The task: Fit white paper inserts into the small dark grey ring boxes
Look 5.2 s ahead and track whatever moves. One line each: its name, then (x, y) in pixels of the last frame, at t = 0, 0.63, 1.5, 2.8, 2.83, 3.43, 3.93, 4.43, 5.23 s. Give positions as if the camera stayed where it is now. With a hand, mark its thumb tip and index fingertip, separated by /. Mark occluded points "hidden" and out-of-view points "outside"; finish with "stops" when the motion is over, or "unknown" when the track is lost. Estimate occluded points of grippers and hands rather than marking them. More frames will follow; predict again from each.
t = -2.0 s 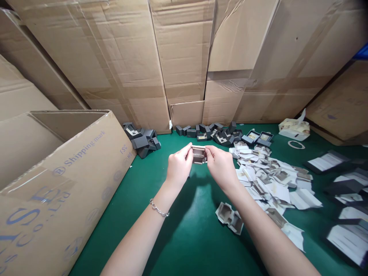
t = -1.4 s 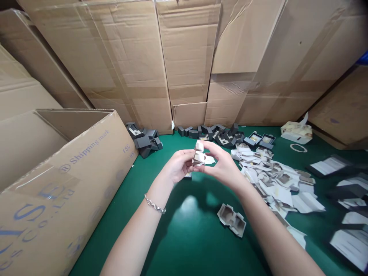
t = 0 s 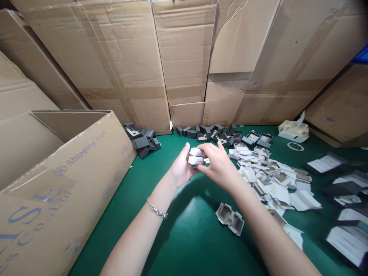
white paper insert: (196, 157) (196, 159) (196, 159) (207, 158) (207, 158) (208, 156) (209, 152) (196, 160) (202, 148)
dark grey ring box: (186, 175) (186, 175) (186, 175) (186, 175) (186, 175) (186, 175) (186, 175) (190, 168) (197, 157)
left hand: (189, 142)/(204, 153) (187, 141)/(203, 154) (189, 142)/(202, 152) (212, 167)/(210, 153) (212, 167)/(210, 153) (204, 166)/(197, 145) (195, 174)/(178, 150) unknown
right hand: (202, 162)/(196, 154) (201, 164)/(191, 154) (202, 164)/(192, 153) (208, 160)/(201, 155) (208, 160)/(201, 154) (207, 156)/(203, 150) (209, 150)/(206, 148) (194, 160)/(193, 155) (200, 153)/(205, 142)

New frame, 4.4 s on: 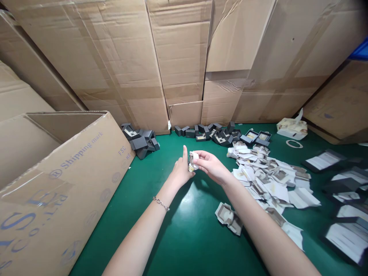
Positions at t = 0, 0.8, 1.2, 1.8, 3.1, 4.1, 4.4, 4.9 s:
white paper insert: (194, 160) (200, 148) (199, 144) (199, 144) (201, 148) (202, 146) (208, 145) (209, 143)
dark grey ring box: (189, 162) (195, 157) (194, 155) (193, 154) (198, 158) (196, 156) stops
right hand: (192, 160)/(191, 155) (198, 153)/(203, 142) (200, 153)/(204, 135) (199, 152)/(202, 138) (205, 147)/(204, 139) (198, 153)/(202, 137) (208, 143)/(207, 137) (212, 141)/(207, 138)

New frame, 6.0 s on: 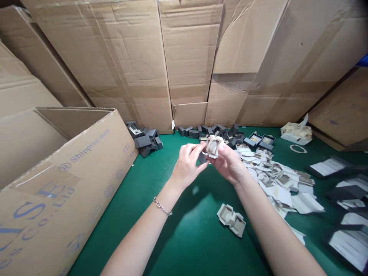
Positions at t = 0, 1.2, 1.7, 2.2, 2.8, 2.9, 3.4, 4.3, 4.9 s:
white paper insert: (213, 146) (214, 148) (210, 147) (211, 146) (208, 148) (207, 148) stops
dark grey ring box: (202, 156) (206, 158) (204, 157) (204, 151) (201, 146) (201, 146) (200, 147) (199, 149) (201, 153)
left hand: (208, 160)/(206, 144) (211, 161)/(210, 142) (208, 159)/(205, 143) (207, 158)/(205, 147) (207, 159)/(203, 159) (206, 159)/(203, 158) (206, 159)/(201, 157) (206, 160)/(202, 155) (211, 163)/(185, 136)
right hand: (217, 146)/(209, 139) (209, 154)/(210, 135) (206, 155)/(208, 137) (205, 152)/(209, 134) (202, 158)/(204, 137) (202, 157)/(204, 137) (201, 157)/(203, 139) (201, 155)/(200, 140) (212, 148)/(202, 140)

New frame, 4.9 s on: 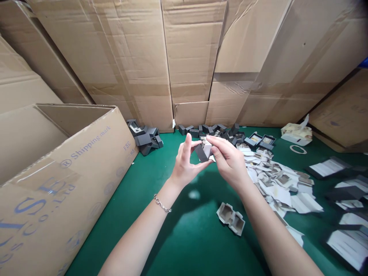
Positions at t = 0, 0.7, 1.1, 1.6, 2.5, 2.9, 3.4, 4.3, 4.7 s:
white paper insert: (206, 148) (209, 153) (204, 149) (203, 147) (196, 160) (196, 159) (200, 160) (194, 148) (194, 148)
dark grey ring box: (202, 152) (205, 156) (201, 153) (204, 145) (196, 155) (199, 153) (203, 154) (192, 142) (191, 140)
left hand: (212, 162)/(187, 134) (213, 164)/(194, 146) (210, 161)/(190, 144) (210, 159)/(185, 144) (186, 143)/(199, 143) (191, 147)/(188, 132) (198, 159)/(191, 135) (194, 149)/(175, 131) (195, 149)/(175, 132)
right hand: (213, 147)/(203, 139) (210, 149)/(201, 145) (206, 152)/(198, 138) (218, 138)/(215, 136) (207, 155)/(205, 144) (201, 168)/(194, 153) (206, 170)/(197, 156) (198, 154)/(194, 149) (200, 154)/(193, 147)

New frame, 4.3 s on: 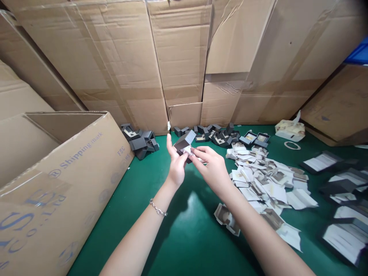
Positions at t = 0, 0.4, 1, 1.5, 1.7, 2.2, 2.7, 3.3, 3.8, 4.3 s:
white paper insert: (187, 150) (188, 151) (190, 153) (191, 154) (192, 156) hidden hidden (191, 156) hidden hidden
dark grey ring box: (185, 144) (185, 143) (185, 144) (190, 147) (193, 149) (196, 149) (197, 148) (192, 149) (195, 146) (196, 147)
right hand: (192, 156)/(188, 151) (194, 156)/(187, 150) (190, 158)/(191, 153) (193, 156)/(193, 150) (192, 155)/(190, 155) (193, 156)/(191, 154) (193, 156)/(191, 156) (194, 156)/(192, 154) (192, 157)/(192, 156) (193, 157)/(192, 160)

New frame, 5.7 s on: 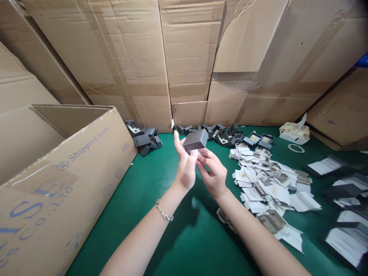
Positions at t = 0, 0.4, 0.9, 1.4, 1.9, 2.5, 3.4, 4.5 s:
white paper insert: (194, 153) (196, 149) (198, 155) (206, 162) (205, 163) (208, 161) hidden hidden
dark grey ring box: (195, 142) (193, 142) (197, 148) (208, 156) (206, 157) (210, 156) (206, 146) (200, 142)
left hand: (192, 147)/(173, 132) (190, 145)/(176, 132) (200, 150)/(186, 135) (208, 150)/(211, 156) (209, 152)/(210, 157) (203, 155)/(211, 156) (205, 152)/(192, 136) (198, 148)/(185, 138)
right hand: (197, 162)/(194, 158) (194, 162)/(193, 158) (206, 151)/(209, 133) (213, 152)/(211, 147) (211, 154)/(210, 152) (216, 152)/(215, 150) (207, 150)/(203, 151) (198, 158)/(197, 145)

